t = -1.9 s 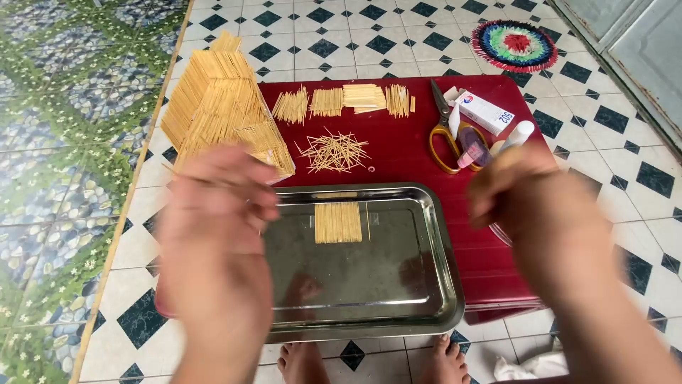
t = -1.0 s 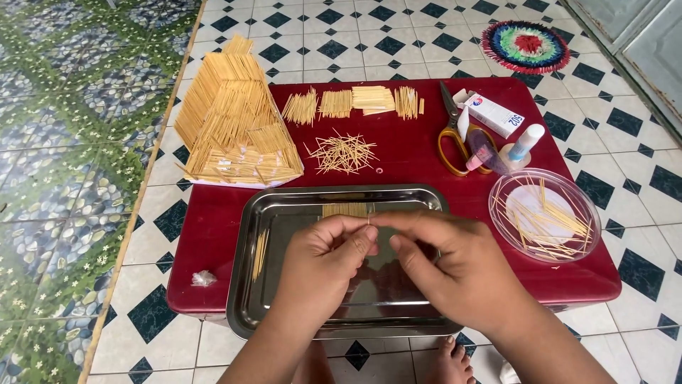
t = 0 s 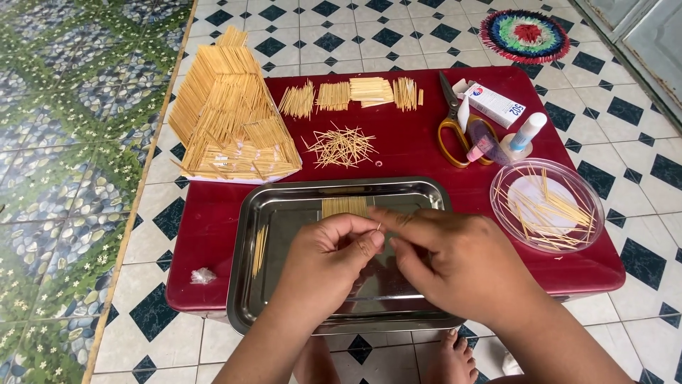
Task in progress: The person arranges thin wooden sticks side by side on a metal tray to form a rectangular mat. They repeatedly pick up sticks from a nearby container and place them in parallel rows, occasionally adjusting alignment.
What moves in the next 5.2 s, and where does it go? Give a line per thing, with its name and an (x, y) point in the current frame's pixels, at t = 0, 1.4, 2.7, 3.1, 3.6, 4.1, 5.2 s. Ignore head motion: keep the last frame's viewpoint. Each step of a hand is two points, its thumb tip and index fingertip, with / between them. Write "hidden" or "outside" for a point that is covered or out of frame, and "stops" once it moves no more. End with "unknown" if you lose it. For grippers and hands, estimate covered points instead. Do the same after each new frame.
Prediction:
thin wooden stick: (378, 227) (378, 222) (389, 242) (400, 227) (390, 234) (390, 233) (381, 206)
left hand: (376, 240)/(384, 236) (375, 245)/(378, 245) (386, 253)/(382, 254) (379, 250)/(375, 237) (374, 247)/(377, 251) (370, 243)/(371, 252) (356, 232)/(362, 222)
right hand: (405, 245)/(374, 208) (408, 255)/(381, 235) (399, 242)/(393, 247) (419, 216)/(414, 219) (408, 236)/(401, 241) (408, 234)/(402, 239) (408, 211)/(404, 212)

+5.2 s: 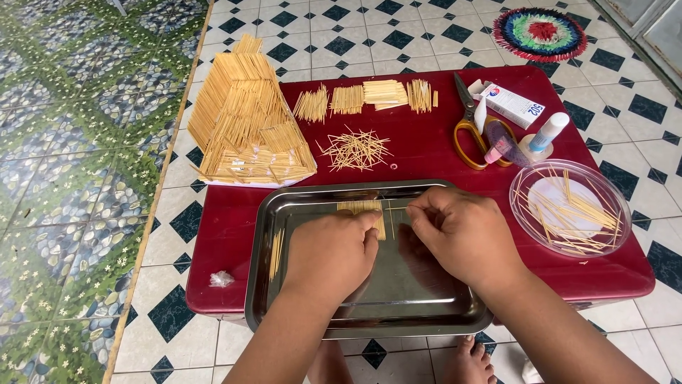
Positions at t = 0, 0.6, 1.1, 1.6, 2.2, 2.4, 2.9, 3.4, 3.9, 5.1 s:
left hand: (368, 235)/(373, 225) (370, 237)/(368, 235) (373, 239)/(371, 239) (373, 242)/(370, 242) (375, 240)/(381, 219) (373, 241)/(381, 217) (370, 243)/(381, 221) (369, 246)/(381, 219) (369, 245)/(381, 221) (372, 249)/(379, 226)
right hand: (420, 214)/(416, 214) (410, 216)/(409, 217) (408, 216)/(408, 216) (401, 216)/(408, 229) (399, 228)/(404, 234) (398, 233)/(400, 234) stops

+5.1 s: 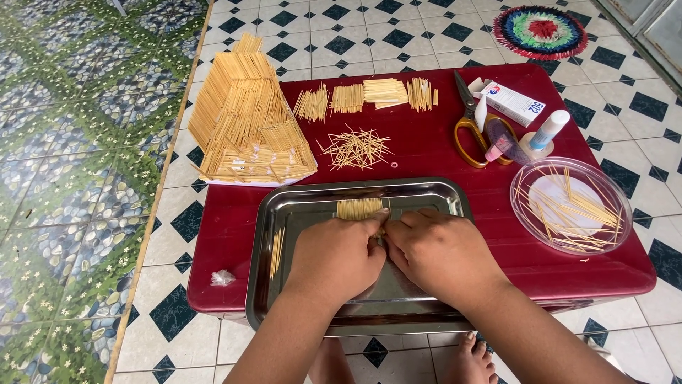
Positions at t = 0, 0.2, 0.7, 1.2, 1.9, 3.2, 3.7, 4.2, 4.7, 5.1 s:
left hand: (372, 249)/(380, 226) (372, 247)/(380, 225) (369, 248)/(375, 240) (369, 256)/(378, 252) (357, 261)/(366, 255) (369, 257)/(376, 250) stops
right hand: (396, 235)/(398, 239) (398, 236)/(399, 238) (405, 231)/(388, 204) (405, 230)/(389, 206) (405, 225)/(389, 197) (405, 231)/(389, 203) (402, 229)/(385, 202) (407, 230)/(389, 197) stops

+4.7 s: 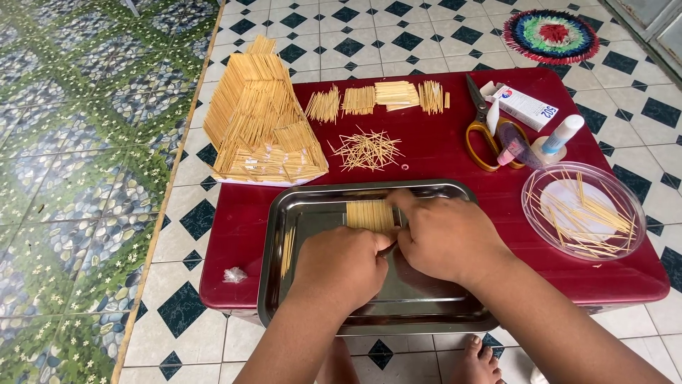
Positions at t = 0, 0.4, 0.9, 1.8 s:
left hand: (376, 258)/(383, 254) (376, 257)/(383, 253) (376, 258)/(385, 250) (379, 254)/(384, 239)
right hand: (410, 234)/(398, 200) (410, 233)/(400, 200) (410, 233)/(396, 198) (430, 209)/(423, 180)

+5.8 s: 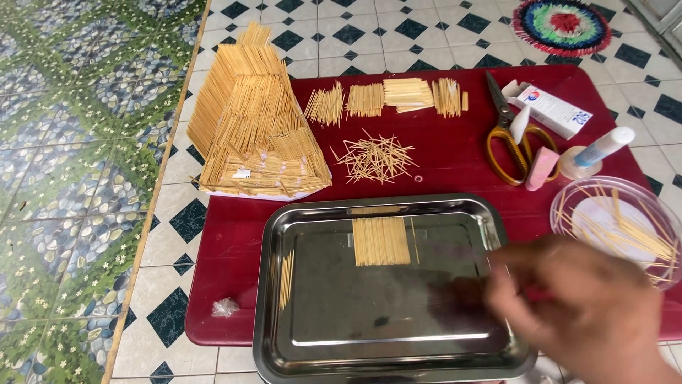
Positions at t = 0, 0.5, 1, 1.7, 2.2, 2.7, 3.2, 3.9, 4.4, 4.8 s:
thin wooden stick: hidden hidden hidden hidden hidden (329, 270) (412, 300) (408, 306) (413, 312) (417, 317)
translucent purple glue bottle: hidden hidden (531, 192) (572, 215) stops
right hand: (501, 270)/(500, 266) (559, 176)/(569, 185) (539, 211)/(550, 206) (522, 242)/(522, 233) (517, 244)/(516, 236) (506, 264)/(503, 252) (438, 324)/(426, 287) (445, 345)/(422, 313) (451, 352)/(409, 303) (437, 343)/(425, 330)

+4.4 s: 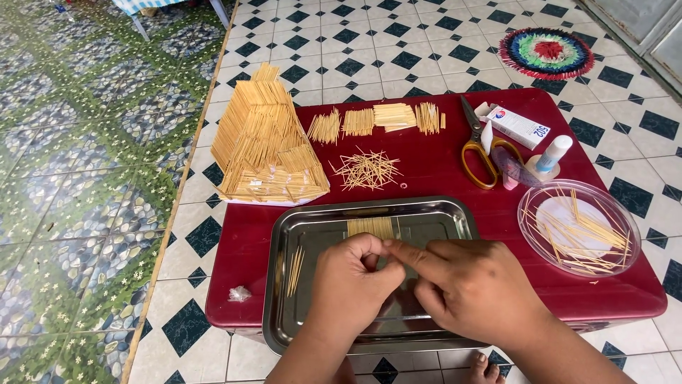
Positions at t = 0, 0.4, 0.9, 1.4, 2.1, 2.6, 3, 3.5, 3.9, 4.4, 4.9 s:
thin wooden stick: (400, 252) (403, 255) (410, 250) (413, 261) (414, 248) (410, 243) (402, 221) (396, 223) (393, 228) (395, 230) (393, 236)
left hand: (395, 266)/(392, 267) (394, 262)/(392, 261) (400, 280)/(399, 275) (405, 271)/(401, 269) (400, 266)/(398, 267) (389, 254)/(390, 252) (367, 250)/(367, 232) (372, 254)/(371, 237) (370, 256)/(370, 236) stops
right hand: (428, 277)/(396, 240) (418, 272)/(409, 264) (434, 239)/(426, 240) (426, 249)/(419, 259) (432, 239)/(427, 251) (432, 242)/(427, 245) (426, 231)/(424, 221) (415, 238)/(411, 229) (410, 244)/(410, 237) (414, 245)/(413, 240) (407, 253)/(407, 249)

